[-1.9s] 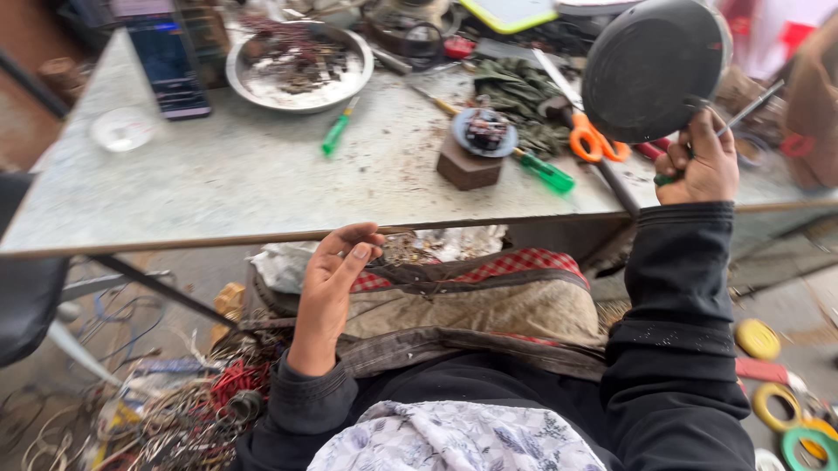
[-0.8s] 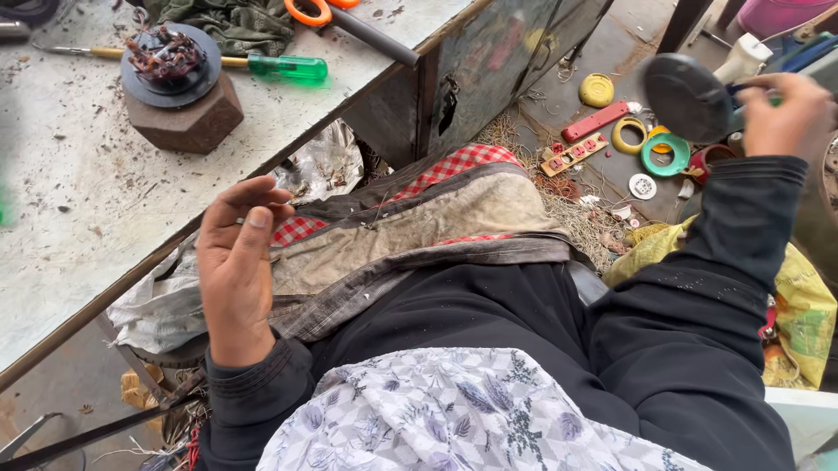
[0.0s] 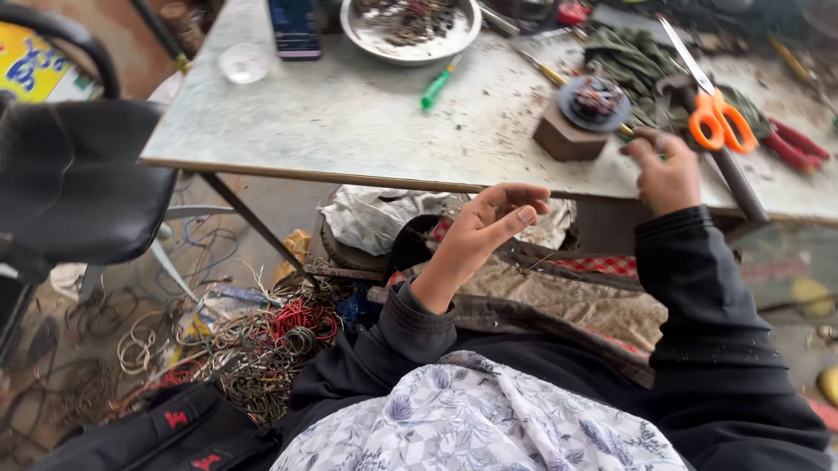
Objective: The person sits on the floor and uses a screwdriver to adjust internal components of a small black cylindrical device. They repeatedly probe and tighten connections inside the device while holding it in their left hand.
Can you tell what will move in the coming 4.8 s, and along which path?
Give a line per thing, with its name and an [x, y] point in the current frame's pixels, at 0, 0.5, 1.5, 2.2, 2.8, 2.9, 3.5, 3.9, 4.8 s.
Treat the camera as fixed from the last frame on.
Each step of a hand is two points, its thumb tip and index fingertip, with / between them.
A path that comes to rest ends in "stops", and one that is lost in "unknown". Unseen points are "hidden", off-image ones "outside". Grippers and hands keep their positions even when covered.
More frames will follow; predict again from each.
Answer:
black round device with copper wiring: [593, 102] [573, 105] [388, 222] [350, 233] [353, 233] [352, 233] [348, 230] [353, 231] [359, 226]
green-handled screwdriver with steel shaft: [655, 147] [637, 124] [484, 193] [446, 258] [429, 281] [434, 281] [437, 271] [443, 267] [451, 266]
left hand: [527, 214]/[542, 195] [450, 225]/[461, 205] [327, 218]/[396, 163] [317, 245]/[349, 166] [313, 245]/[349, 166] [313, 243]/[347, 167] [307, 237]/[341, 160] [322, 234]/[348, 162] [347, 232]/[367, 176]
right hand: [634, 144]/[632, 134] [606, 121]/[609, 114] [464, 214]/[462, 170] [461, 270]/[430, 248] [446, 296]/[417, 271] [447, 295]/[421, 267] [446, 283]/[420, 259] [456, 269]/[427, 255] [465, 261]/[434, 255]

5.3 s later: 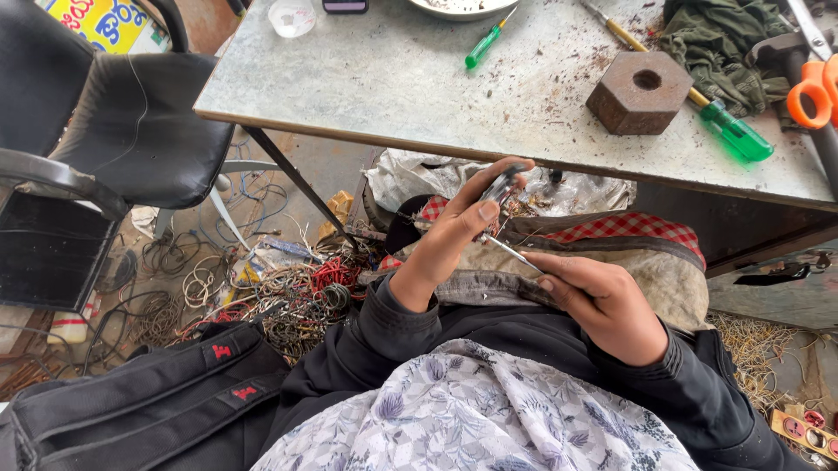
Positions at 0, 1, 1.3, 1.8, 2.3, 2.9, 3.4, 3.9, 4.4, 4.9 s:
black round device with copper wiring: [496, 196] [487, 196] [488, 197] [485, 197] [479, 198] [471, 203] [486, 205] stops
green-handled screwdriver with steel shaft: [541, 271] [539, 247] [550, 257] [549, 258] [547, 256] [564, 251] [568, 251] [550, 230] [555, 231] [565, 238]
left hand: [492, 206]/[516, 165] [488, 190]/[506, 157] [482, 188]/[502, 156] [478, 187]/[499, 157] [472, 185]/[497, 155] [436, 174]/[499, 148] [473, 197]/[508, 159] [474, 191]/[500, 158] [478, 192]/[503, 158] [482, 194]/[507, 160]
right hand: [546, 285]/[528, 252] [561, 270]/[547, 244] [544, 271]/[559, 251] [549, 269]/[555, 251] [555, 272]/[558, 248] [569, 265]/[563, 239] [566, 261]/[561, 234] [562, 255]/[556, 227] [567, 252]/[561, 226] [566, 251]/[572, 230]

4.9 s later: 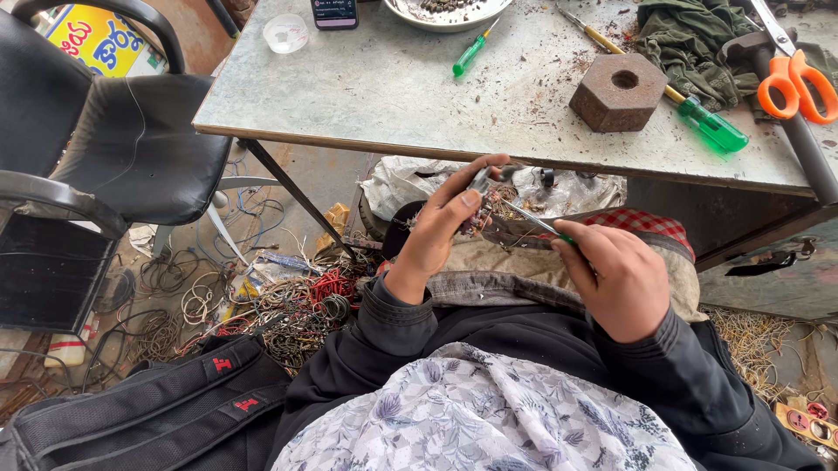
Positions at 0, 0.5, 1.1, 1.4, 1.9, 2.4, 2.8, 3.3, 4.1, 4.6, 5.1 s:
black round device with copper wiring: [479, 200] [480, 200] [466, 203] [472, 204] [476, 204] [475, 202] [475, 202] [475, 201] [520, 232] stops
green-handled screwdriver with steel shaft: [557, 234] [553, 235] [540, 246] [536, 245] [546, 242] [550, 240] [558, 239] [561, 238] [576, 250] [580, 254] [609, 237]
left hand: [473, 194]/[497, 161] [479, 201]/[500, 164] [458, 198]/[487, 162] [485, 216]/[504, 173] [473, 193]/[501, 161] [471, 190]/[498, 160] [471, 193]/[499, 160] [463, 187]/[493, 155] [501, 194]/[557, 191] [499, 192]/[557, 190] [499, 187]/[560, 188]
right hand: [557, 247]/[563, 226] [555, 246]/[553, 233] [549, 252]/[521, 244] [529, 258]/[523, 225] [545, 251]/[542, 235] [550, 250]/[545, 227] [553, 252]/[560, 227] [554, 248]/[560, 224] [554, 240]/[568, 230] [557, 245]/[570, 229] [585, 245]/[605, 224]

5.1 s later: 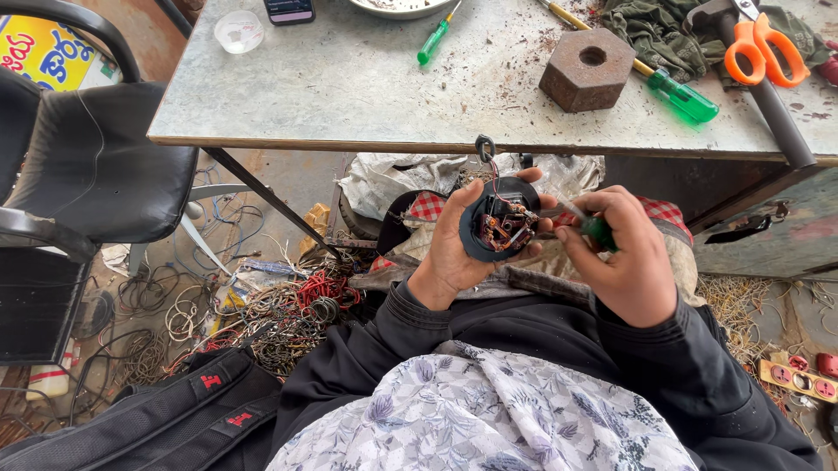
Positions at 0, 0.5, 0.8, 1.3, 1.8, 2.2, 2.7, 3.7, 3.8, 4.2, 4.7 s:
black round device with copper wiring: [500, 220] [530, 238] [528, 236] [469, 198] [466, 201] [465, 202] [464, 207] [454, 195] [449, 194] [452, 199] [453, 200]
green-handled screwdriver with steel shaft: [585, 221] [568, 245] [559, 259] [542, 246] [536, 254] [537, 255] [539, 260] [543, 240] [542, 244] [534, 253] [535, 253]
left hand: [472, 180]/[534, 175] [522, 202]/[571, 198] [519, 202]/[569, 197] [446, 176]/[500, 145] [443, 184]/[496, 148] [440, 187]/[496, 147] [449, 201]/[497, 155] [436, 184]/[478, 140] [423, 179]/[474, 137] [425, 185]/[483, 143] [428, 188]/[485, 146]
right hand: [563, 231]/[580, 208] [557, 242]/[561, 224] [550, 250]/[556, 226] [543, 268]/[531, 231] [548, 260]/[522, 241] [555, 253]/[515, 249] [558, 249]/[518, 261] [551, 258]/[544, 224] [550, 256]/[538, 231] [552, 254]/[519, 251] [553, 253]/[519, 250]

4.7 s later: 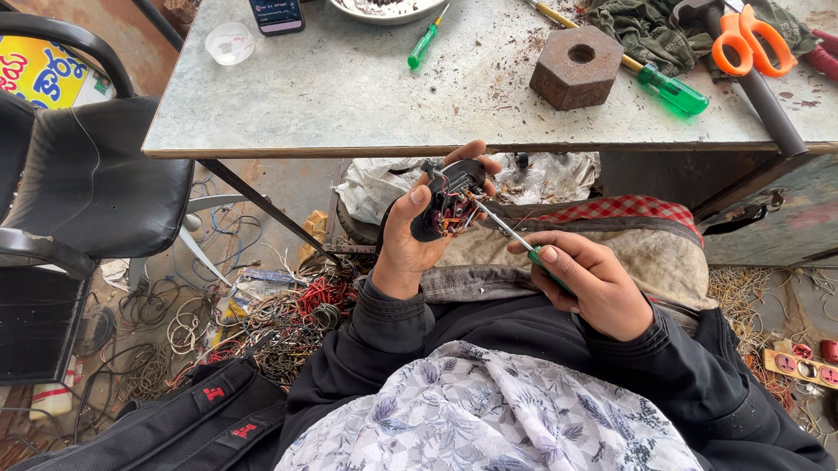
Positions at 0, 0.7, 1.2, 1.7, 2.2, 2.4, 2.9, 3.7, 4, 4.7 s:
black round device with copper wiring: [448, 200] [461, 201] [460, 203] [464, 197] [464, 201] [466, 200] [463, 200] [495, 199] [501, 200] [466, 203]
green-handled screwdriver with steel shaft: [532, 250] [534, 236] [536, 244] [518, 234] [539, 251] [533, 251] [524, 230] [562, 234] [573, 246] [538, 251]
left hand: [422, 188]/[478, 145] [456, 194]/[485, 155] [455, 194]/[487, 161] [467, 196]/[491, 158] [455, 194]/[492, 161] [466, 196]/[496, 162] [467, 188]/[491, 157] [498, 187]/[526, 156] [499, 188]/[533, 158] [460, 197]/[494, 159]
right hand: [549, 250]/[515, 248] [545, 256]/[534, 225] [531, 255]/[513, 233] [522, 249]/[512, 213] [551, 252]/[511, 229] [529, 264]/[510, 225] [523, 253]/[515, 208] [567, 252]/[553, 216] [579, 263]/[569, 239] [541, 256]/[512, 234]

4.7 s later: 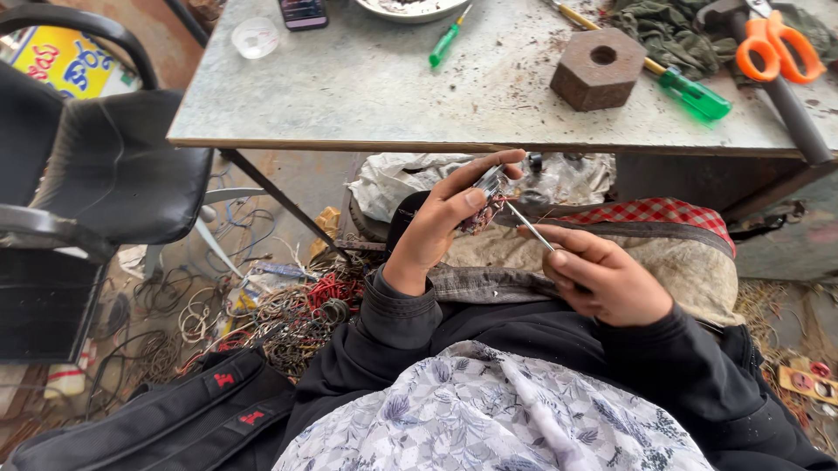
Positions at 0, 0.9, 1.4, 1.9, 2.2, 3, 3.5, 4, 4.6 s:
black round device with copper wiring: [486, 198] [467, 198] [459, 194] [462, 199] [465, 196] [467, 199] [462, 193] [472, 196] [490, 198]
green-handled screwdriver with steel shaft: [554, 250] [534, 242] [532, 234] [530, 239] [536, 234] [528, 230] [542, 224] [550, 234] [556, 232]
left hand: [481, 191]/[516, 156] [463, 190]/[497, 157] [455, 181]/[484, 153] [466, 191]/[491, 159] [467, 185]/[488, 156] [475, 188]/[490, 156] [459, 174]/[487, 147] [464, 187]/[497, 150] [486, 188]/[517, 155]
right hand: [557, 255]/[528, 232] [539, 247]/[510, 219] [526, 258]/[513, 216] [522, 251]/[515, 218] [522, 249]/[521, 205] [527, 241]/[517, 209] [538, 236]/[532, 209] [561, 238]/[533, 230] [565, 252]/[547, 214]

